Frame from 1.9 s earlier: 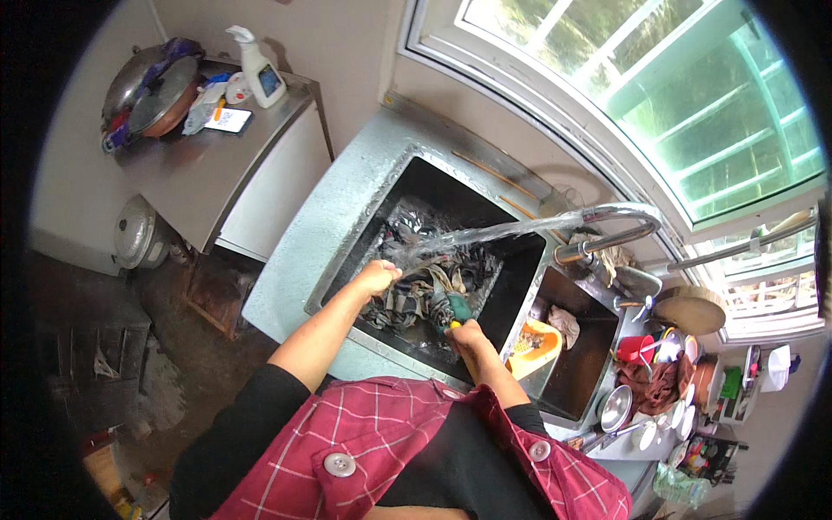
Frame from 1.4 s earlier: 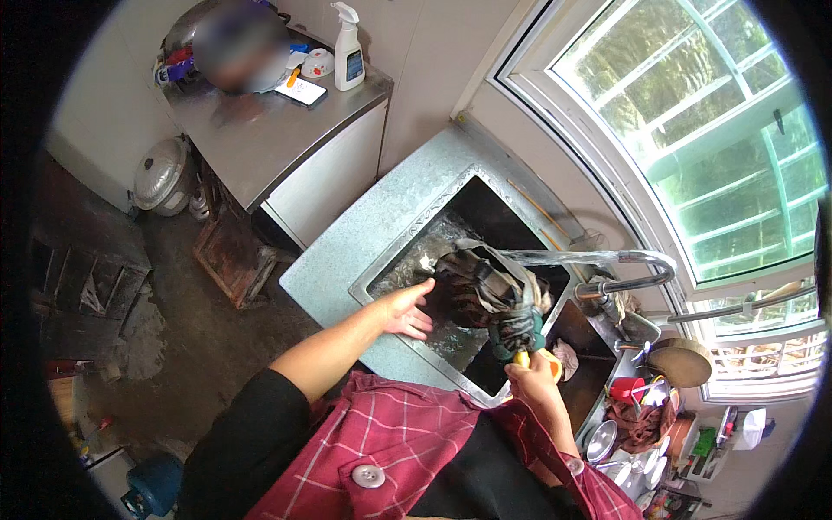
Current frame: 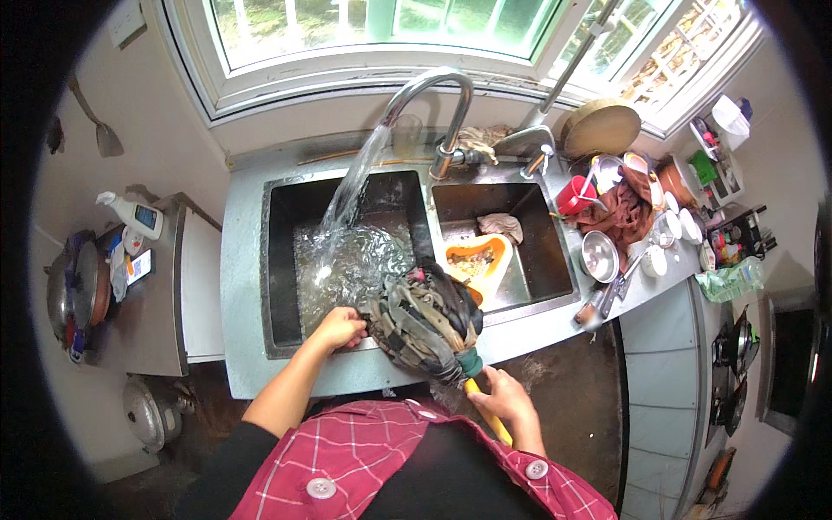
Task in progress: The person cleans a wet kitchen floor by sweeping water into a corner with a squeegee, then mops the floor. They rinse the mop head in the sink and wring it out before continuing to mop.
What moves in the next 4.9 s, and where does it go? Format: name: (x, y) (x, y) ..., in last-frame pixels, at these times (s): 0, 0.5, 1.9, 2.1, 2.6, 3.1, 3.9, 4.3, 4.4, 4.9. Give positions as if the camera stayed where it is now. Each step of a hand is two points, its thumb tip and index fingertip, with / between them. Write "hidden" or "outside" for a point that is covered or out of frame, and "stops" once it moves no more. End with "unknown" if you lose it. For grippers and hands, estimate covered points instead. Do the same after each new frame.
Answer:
rag mop with yellow handle: (435, 335) (434, 333) (434, 333) (434, 333) (434, 333) (434, 333) (496, 417) (490, 380) (495, 385) (557, 316)
beige cleaning cloth: (481, 142) (481, 142) (481, 142) (484, 156) (479, 138) (588, 156) outside outside outside outside
chrome faucet handle: (465, 157) (478, 161) (482, 155) (475, 160) stops
left hand: (364, 323)/(363, 328) (314, 339)/(311, 334) (318, 340)/(314, 342) (316, 343)/(313, 342) (313, 345)/(309, 344) (318, 334)/(314, 338) (472, 399)/(464, 393) (510, 390)/(506, 397) (516, 397)/(511, 404) (514, 347)/(524, 356)
right hand: (477, 392)/(486, 369) (491, 175)/(500, 169) (489, 139)/(506, 142) (473, 145)/(494, 150) (492, 128)/(495, 131) (632, 177)/(637, 160) outside outside outside outside

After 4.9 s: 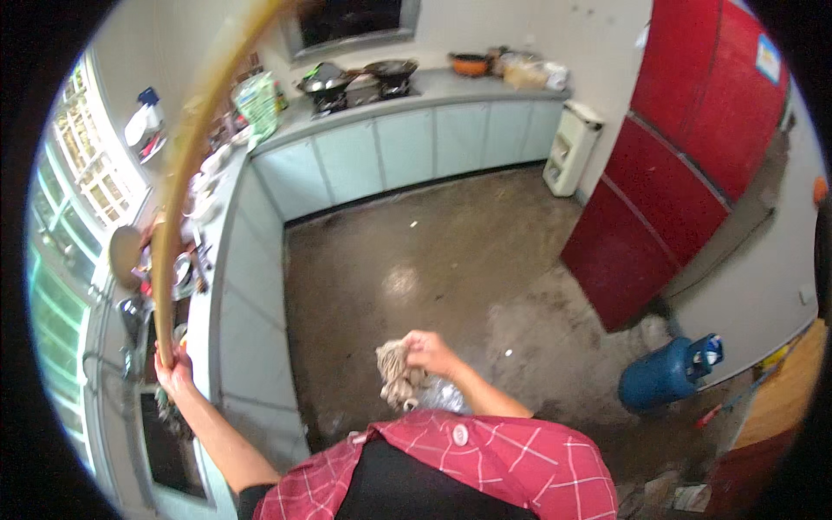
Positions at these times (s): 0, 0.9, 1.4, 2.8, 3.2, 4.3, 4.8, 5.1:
rag mop with yellow handle: (165, 318) (221, 519) (256, 518) (162, 475) stops
beige cleaning cloth: (399, 373) (357, 381) (305, 372) (138, 404) (143, 431) (165, 448) stops
left hand: (145, 356)/(147, 351) outside outside (133, 413)/(132, 408) (139, 440)/(136, 432) (149, 457)/(150, 446) (159, 468)/(162, 455) (159, 453)/(160, 444)
right hand: (400, 359)/(394, 352) (355, 369)/(351, 363) (304, 366)/(299, 362) (131, 384)/(128, 384) (126, 356)/(125, 350) (153, 439)/(165, 449) (152, 448)/(153, 450) (150, 447)/(152, 445)

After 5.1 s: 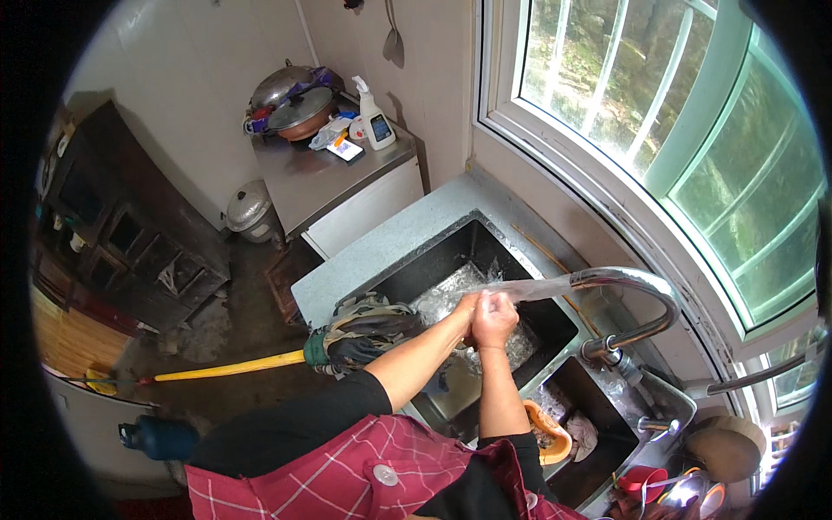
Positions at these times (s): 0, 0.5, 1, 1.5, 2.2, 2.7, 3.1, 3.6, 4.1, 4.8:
beige cleaning cloth: (476, 322) (489, 317) (492, 303) (504, 311) (495, 316) (482, 306) (500, 296) (496, 307) (486, 302) (480, 296)
left hand: (488, 288)/(497, 302) (496, 295)/(494, 284) (466, 281)/(475, 303) (504, 289)/(516, 293) (512, 271)/(516, 276) (486, 281)/(494, 294) (500, 287)/(509, 295) (492, 280)/(500, 290) (474, 274)/(488, 294) (489, 285)/(493, 284)
right hand: (485, 294)/(486, 298) (521, 300)/(501, 301) (498, 301)/(503, 293) (511, 294)/(512, 294) (505, 308)/(490, 306) (481, 312)/(482, 308) (503, 288)/(509, 294) (517, 277)/(518, 286) (518, 285)/(515, 283) (628, 368)/(647, 373)

